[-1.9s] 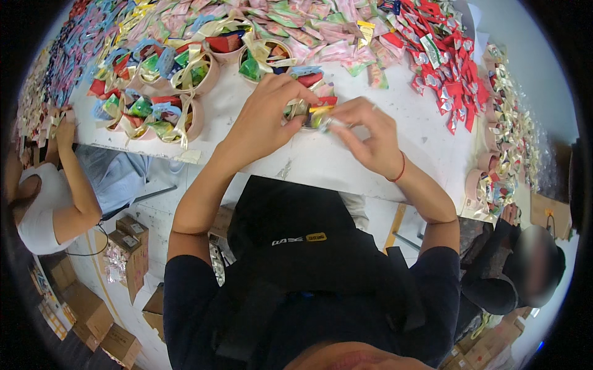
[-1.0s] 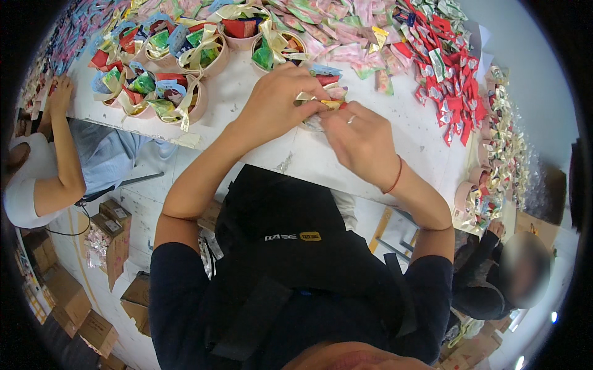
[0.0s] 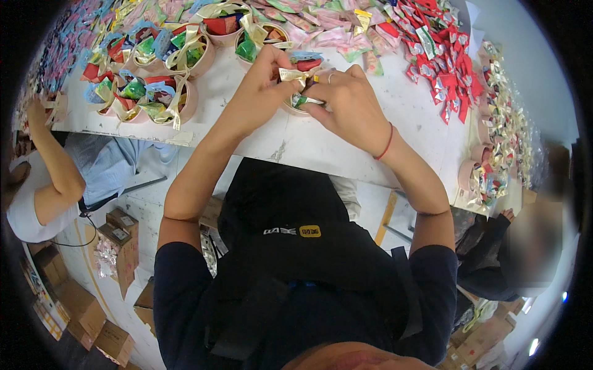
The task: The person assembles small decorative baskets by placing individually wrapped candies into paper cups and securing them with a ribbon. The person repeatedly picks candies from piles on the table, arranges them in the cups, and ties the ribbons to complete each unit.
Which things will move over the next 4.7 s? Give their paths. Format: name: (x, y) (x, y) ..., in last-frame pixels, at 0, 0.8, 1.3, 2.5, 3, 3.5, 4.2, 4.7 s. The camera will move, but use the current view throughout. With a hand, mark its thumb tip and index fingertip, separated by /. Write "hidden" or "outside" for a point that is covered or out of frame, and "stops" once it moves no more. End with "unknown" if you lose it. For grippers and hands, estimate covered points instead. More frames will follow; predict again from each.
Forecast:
pink candy basket with cream ribbon: (302, 90) (309, 97) (331, 111) (469, 202) (471, 199) (481, 197) (487, 192) (487, 192)
pink candy basket with cream ribbon: hidden hidden hidden (491, 190) (497, 161) (517, 170) (514, 168) (521, 166)
white and green candy packet: (306, 100) (301, 106) (323, 121) (468, 202) (470, 200) (481, 198) hidden hidden
left hand: (300, 87)/(291, 67) (290, 112)/(295, 73) (306, 120)/(309, 75) (448, 199)/(486, 167) (456, 204)/(488, 180) (470, 203)/(496, 186) (466, 193)/(492, 171) (467, 187)/(489, 191)
right hand: (309, 107)/(310, 99) (295, 120)/(333, 51) (311, 138)/(361, 73) (498, 217)/(495, 198) (511, 177)/(500, 155) (469, 203)/(481, 208) (510, 176)/(496, 154) (514, 169)/(504, 149)

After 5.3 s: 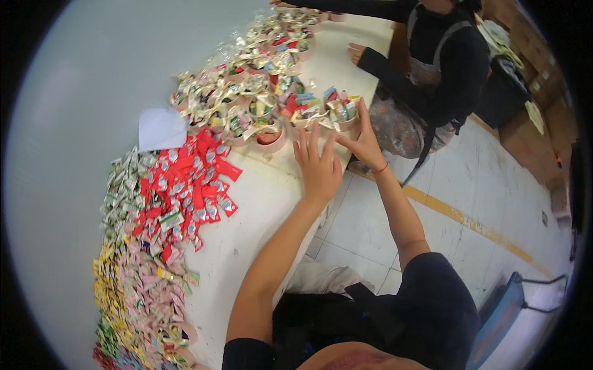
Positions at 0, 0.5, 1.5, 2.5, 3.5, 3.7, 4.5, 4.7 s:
pink candy basket with cream ribbon: (344, 113) (300, 123) stops
pink candy basket with cream ribbon: outside outside (216, 333) (223, 332) (223, 328) (223, 330) (228, 328) (228, 329)
pink candy packet: hidden (187, 286) (204, 275) (215, 336) hidden hidden hidden hidden
red candy packet: hidden hidden hidden hidden hidden (182, 245) (238, 325) (236, 325)
left hand: (331, 157)/(332, 131) (211, 364)/(205, 363) (224, 337)/(197, 331) (225, 334)/(221, 336) (227, 322)/(212, 318) (228, 324)/(213, 320) (238, 326)/(218, 320) (237, 326)/(216, 319)
right hand: (339, 128)/(361, 98) (348, 109)/(356, 89) (221, 263)/(210, 259) (234, 323)/(223, 325) (196, 229)/(191, 227) (190, 252)/(181, 251) (196, 266)/(192, 263) (192, 277)/(185, 266)

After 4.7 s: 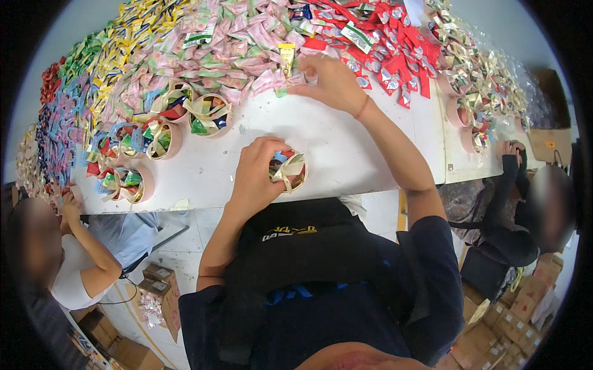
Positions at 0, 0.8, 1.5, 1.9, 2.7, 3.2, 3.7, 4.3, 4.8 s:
pink candy basket with cream ribbon: (288, 170) (280, 172) (284, 170) (289, 171) (290, 168) (290, 130) (292, 123) (282, 125) (288, 127)
red candy packet: (298, 175) (295, 169) (298, 173) (300, 175) (300, 168) (302, 134) hidden hidden hidden
pink candy packet: (291, 86) (300, 181) (306, 181) (310, 181) (302, 180) hidden hidden hidden hidden
yellow candy packet: hidden hidden hidden hidden hidden hidden hidden outside (307, 135)
left hand: (292, 175)/(287, 149) (294, 170)/(289, 146) (287, 176)/(291, 155) (285, 174)/(292, 155) (291, 170)/(292, 152) (288, 138)/(291, 122) (297, 134)/(304, 114) (297, 137)/(305, 114) (301, 127)/(297, 112)
right hand: (299, 87)/(304, 73) (309, 184)/(295, 182) (309, 178)/(308, 176) (326, 179)/(327, 179) (318, 181)/(318, 180) (334, 3)/outside outside outside (341, 139)/(324, 131)

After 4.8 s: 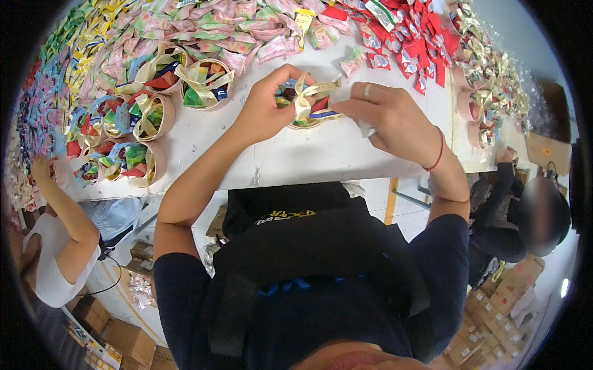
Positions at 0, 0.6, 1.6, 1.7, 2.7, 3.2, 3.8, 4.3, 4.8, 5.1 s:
pink candy basket with cream ribbon: (304, 104) (312, 108) (308, 113) (311, 112) (459, 160) (485, 135) stops
pink candy basket with cream ribbon: (207, 84) (207, 84) (207, 84) (207, 84) (207, 84) (293, 119) (327, 114) (331, 114) (329, 130) (326, 130)
white and green candy packet: (367, 128) (370, 106) (313, 129) (318, 130) hidden hidden hidden hidden hidden hidden
yellow candy packet: (323, 114) (318, 103) (314, 105) (318, 107) (456, 158) hidden hidden hidden hidden hidden
pink and green candy packet: (352, 62) (352, 62) (352, 62) (352, 62) (352, 62) (352, 62) (388, 84) (377, 136) (383, 93) (394, 98)
green candy packet: hidden hidden hidden hidden hidden hidden (316, 125) (324, 130) (329, 131) (332, 131)
left hand: (314, 103)/(309, 86) (320, 114)/(317, 87) (310, 120)/(309, 80) (303, 138)/(290, 65) (204, 120)/(191, 104) (288, 146)/(282, 144) (314, 90)/(315, 58) (322, 119)/(321, 110) (299, 134)/(307, 125) (319, 140)/(304, 128)
right hand: (361, 122)/(344, 111) (366, 118)/(360, 86) (313, 130)/(310, 118) (319, 136)/(326, 122) (431, 158)/(461, 153) (470, 146)/(484, 149) (377, 90)/(377, 87) (371, 136)/(369, 127) (356, 127)/(359, 113) (334, 146)/(340, 123)

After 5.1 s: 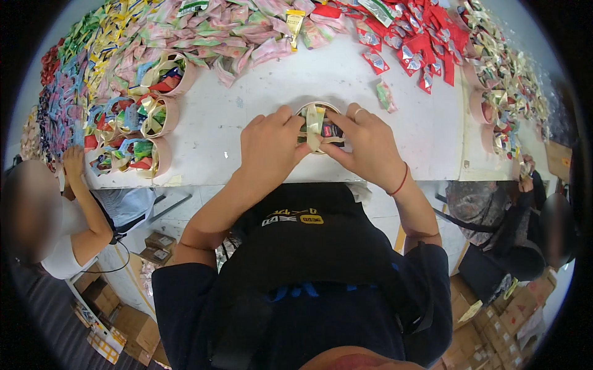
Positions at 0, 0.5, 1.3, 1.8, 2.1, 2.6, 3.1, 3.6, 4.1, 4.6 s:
pink candy basket with cream ribbon: (320, 128) (322, 138) (315, 133) (316, 126) (316, 134) (319, 142) (318, 144) (320, 146) (320, 144) (325, 146)
dark blue candy packet: hidden (363, 129) (373, 137) (378, 142) hidden hidden hidden hidden hidden hidden
green candy packet: (322, 128) (327, 128) (360, 93) stops
pink and blue candy packet: hidden hidden (310, 125) (311, 112) (329, 106) (335, 113) (331, 130) (328, 118) (330, 113) (330, 120)
plain red candy packet: hidden (337, 139) (321, 140) (327, 136) (330, 134) (332, 146) (322, 157) (322, 152) (320, 137) (336, 134)
left hand: (313, 137)/(298, 125) (309, 138)/(306, 132) (297, 138)/(290, 138) (298, 133)/(291, 135) (301, 142)/(296, 143) (302, 157)/(310, 133) (303, 137)/(302, 123) (313, 126)/(309, 112) (312, 122)/(315, 112) (325, 133)/(329, 108)
right hand: (327, 144)/(334, 121) (347, 138)/(347, 113) (332, 134)/(328, 122) (317, 123)/(325, 123) (327, 106)/(339, 105) (325, 123)/(341, 119) (328, 139)/(344, 137) (325, 126)/(335, 114) (324, 148)/(327, 126) (333, 145)/(343, 132)

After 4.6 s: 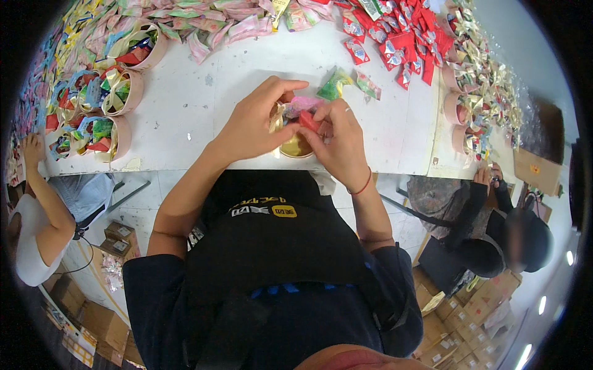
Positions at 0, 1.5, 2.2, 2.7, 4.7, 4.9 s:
pink candy basket with cream ribbon: (296, 132) (308, 127) (303, 132) (305, 135) (306, 132) (304, 130)
pink and green candy packet: (368, 85) (368, 85) (368, 85) (370, 90) (320, 134) (319, 128)
dark blue candy packet: hidden (339, 129) (296, 127) hidden hidden hidden
green candy packet: (335, 85) (320, 122) (315, 136) (312, 147) (323, 123) (322, 120)
plain red candy packet: (309, 121) (311, 109) (313, 115) (314, 118) (314, 109) (313, 108)
left hand: (297, 119)/(304, 94) (308, 127)/(312, 98) (300, 142)/(323, 108) (298, 134)/(315, 106) (302, 137)/(308, 96) (304, 141)/(309, 101)
right hand: (305, 133)/(316, 119) (336, 137)/(348, 128) (309, 141)/(307, 133) (362, 96)/(366, 81) (348, 139)/(343, 131) (326, 154)/(316, 147)

